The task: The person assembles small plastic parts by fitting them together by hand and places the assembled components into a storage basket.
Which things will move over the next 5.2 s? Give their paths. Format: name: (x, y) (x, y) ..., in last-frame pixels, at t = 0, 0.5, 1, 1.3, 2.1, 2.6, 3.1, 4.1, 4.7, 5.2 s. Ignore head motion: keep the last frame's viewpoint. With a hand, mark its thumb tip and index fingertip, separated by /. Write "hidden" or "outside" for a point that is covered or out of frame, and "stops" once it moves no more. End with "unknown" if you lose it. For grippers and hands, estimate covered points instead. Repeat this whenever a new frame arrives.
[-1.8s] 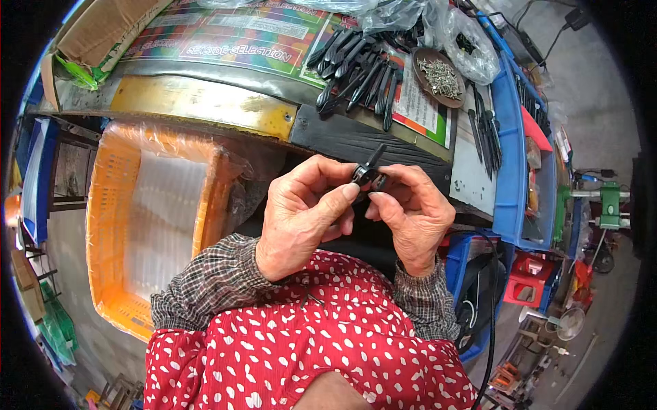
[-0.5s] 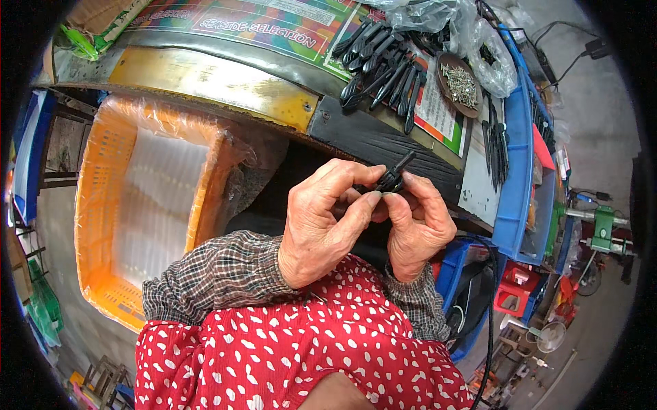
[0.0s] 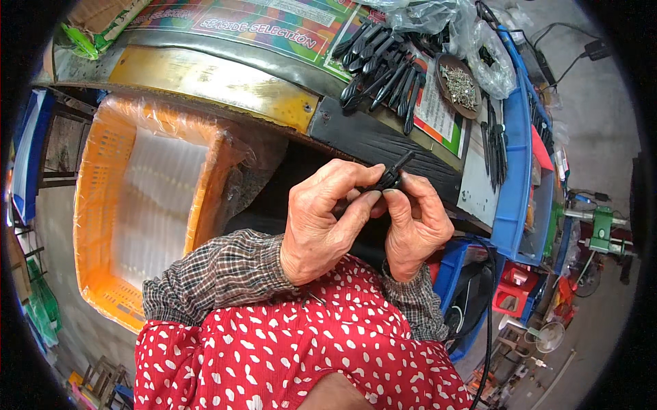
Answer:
right hand: (386, 191)/(399, 175) (386, 177)/(395, 173) (393, 181)/(397, 170) (396, 193)/(416, 179) (384, 193)/(402, 183) (388, 178)/(395, 179) (387, 189)/(413, 179) (398, 193)/(398, 171) (379, 199)/(401, 179) (392, 187)/(402, 173)

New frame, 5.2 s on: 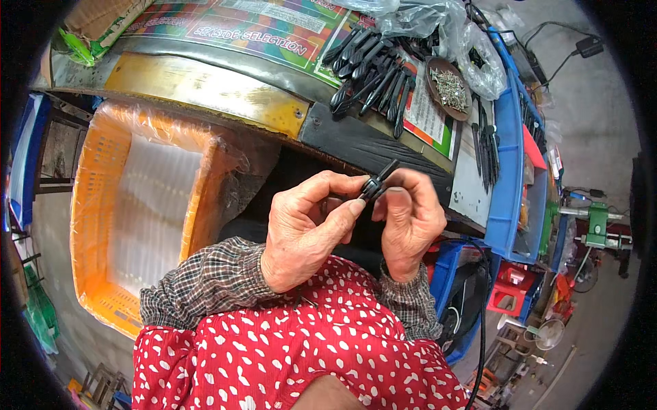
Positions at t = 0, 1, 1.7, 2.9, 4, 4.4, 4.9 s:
assembled black plastic compass: (371, 190) (373, 198) (368, 196) (360, 197) (360, 206) (358, 201) (304, 193)
left hand: (358, 207)/(365, 184) (358, 215)/(367, 191) (351, 216)/(359, 193) (347, 218)/(356, 194) (346, 228)/(356, 207) (345, 225)/(354, 204) (297, 211)/(299, 179)
right hand: (382, 190)/(392, 175) (388, 195)/(423, 143) (361, 207)/(389, 181) (351, 203)/(373, 200) (353, 207)/(373, 209) (355, 203)/(368, 204) outside

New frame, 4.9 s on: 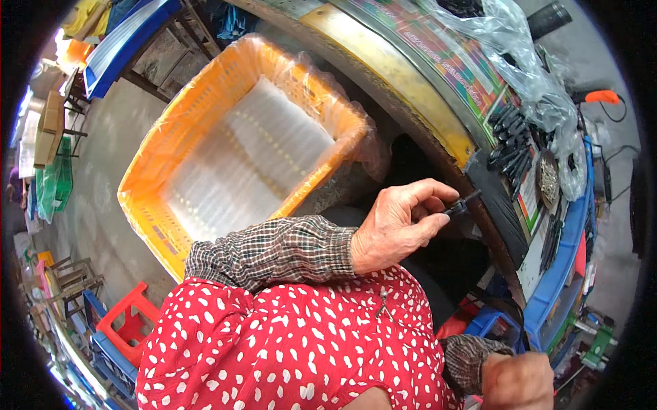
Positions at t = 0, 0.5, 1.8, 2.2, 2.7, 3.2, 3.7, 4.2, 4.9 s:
assembled black plastic compass: (455, 209) (331, 119) (328, 156) (334, 158) (333, 157) (332, 159) (328, 161) stops
left hand: (445, 220)/(454, 197) (331, 134)/(331, 123) (326, 159)/(323, 155) (330, 162)/(329, 159) (331, 161)/(328, 157) (328, 164)/(327, 159) (319, 165)/(318, 161) (322, 172)/(320, 166) (316, 167)/(318, 160)

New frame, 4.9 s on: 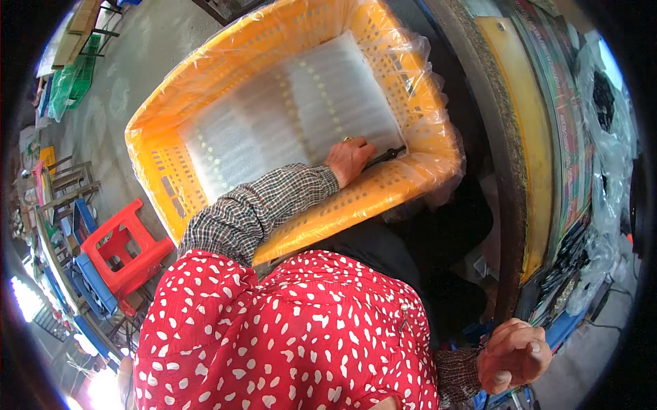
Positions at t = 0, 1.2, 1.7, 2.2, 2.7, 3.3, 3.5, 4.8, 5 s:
black plastic compass leg: hidden hidden hidden hidden hidden (576, 202) (573, 204) (600, 166) (602, 170)
left hand: (368, 159)/(372, 151) (399, 140)/(411, 135) (468, 197)/(484, 196) (546, 241)/(557, 243) (571, 221)/(575, 216) (571, 204)/(573, 192) (571, 202)/(574, 192) (600, 172)/(601, 165) (600, 173)/(601, 163)
right hand: (489, 383)/(533, 339) (530, 336)/(537, 331) (534, 326)/(535, 328) (531, 327)/(531, 332) (532, 326)/(538, 326) (534, 326)/(538, 328) (534, 326)/(537, 331) (548, 321)/(548, 319) (547, 320)/(545, 318)

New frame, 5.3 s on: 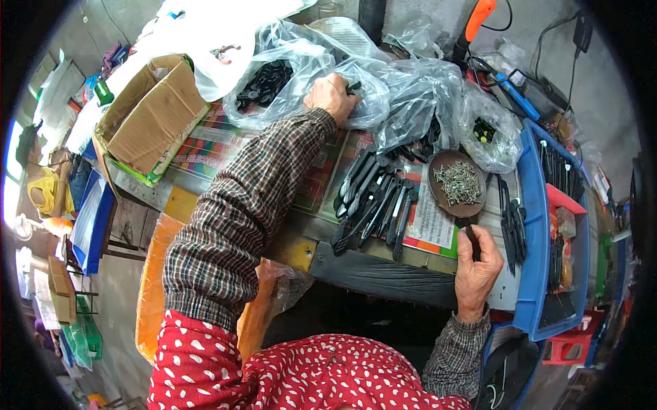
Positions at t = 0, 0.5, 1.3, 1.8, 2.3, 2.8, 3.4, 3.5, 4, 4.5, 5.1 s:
black plastic compass leg: (472, 242) (473, 239) (419, 283) (384, 306) (377, 312) (369, 317) (367, 325) (367, 324) (370, 321) (364, 324) (357, 326)
black plastic compass leg: (350, 88) (336, 86) (351, 242) (348, 281) (347, 283) (346, 281) (342, 282) (339, 283) (331, 308) (344, 323) (347, 324)
small black disc with pin: hidden hidden (377, 260) (376, 294) (370, 297) (366, 297) (363, 300) (363, 301) (370, 296) (368, 297) hidden
left hand: (356, 98)/(343, 92) (344, 94)/(336, 91) (373, 255)/(374, 248) (368, 292)/(371, 283) (365, 294)/(369, 284) (361, 294)/(366, 284) (356, 297)/(361, 280) (354, 297)/(357, 274) (335, 309)/(340, 302) (352, 317)/(355, 312) (354, 314)/(355, 311)
right hand: (462, 234)/(469, 229) (461, 232)/(469, 227) (417, 290)/(415, 278) (382, 314)/(381, 305) unknown

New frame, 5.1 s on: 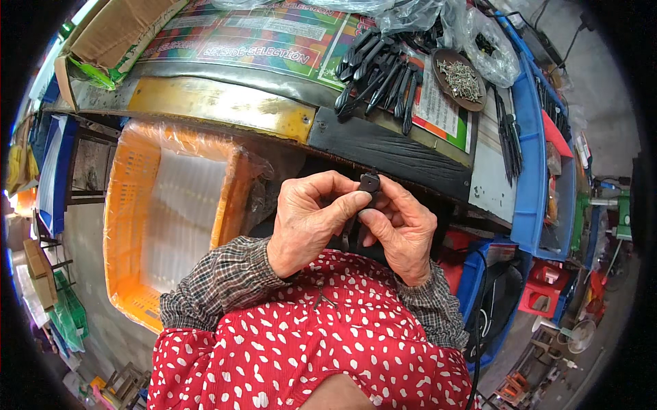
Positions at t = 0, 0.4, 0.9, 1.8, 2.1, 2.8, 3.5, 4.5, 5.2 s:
black plastic compass leg: (363, 215) (361, 206) (359, 197) (324, 157) (271, 134) (241, 128) (242, 128) (319, 172) (366, 201)
black plastic compass leg: (352, 213) (352, 206) (355, 196) (321, 156) (271, 132) (241, 126) (241, 126) (318, 169) (366, 199)
small black disc with pin: hidden hidden hidden hidden (287, 115) (256, 110) (255, 109) (338, 159) hidden
black round compass cap with stem: hidden hidden hidden hidden hidden hidden outside (378, 131) (402, 183)
left hand: (362, 198)/(361, 196) (364, 191)/(361, 190) (358, 204)/(352, 198) (329, 164)/(335, 163) (276, 134)/(282, 135) (246, 128)/(251, 126) (246, 127)/(253, 125) (322, 176)/(326, 177) (369, 205)/(371, 209)
right hand: (362, 216)/(371, 175) (361, 209)/(367, 172) (364, 193)/(366, 189) (336, 145)/(340, 145) (294, 6)/(295, 7) outside outside (393, 129)/(376, 111) (417, 180)/(402, 164)

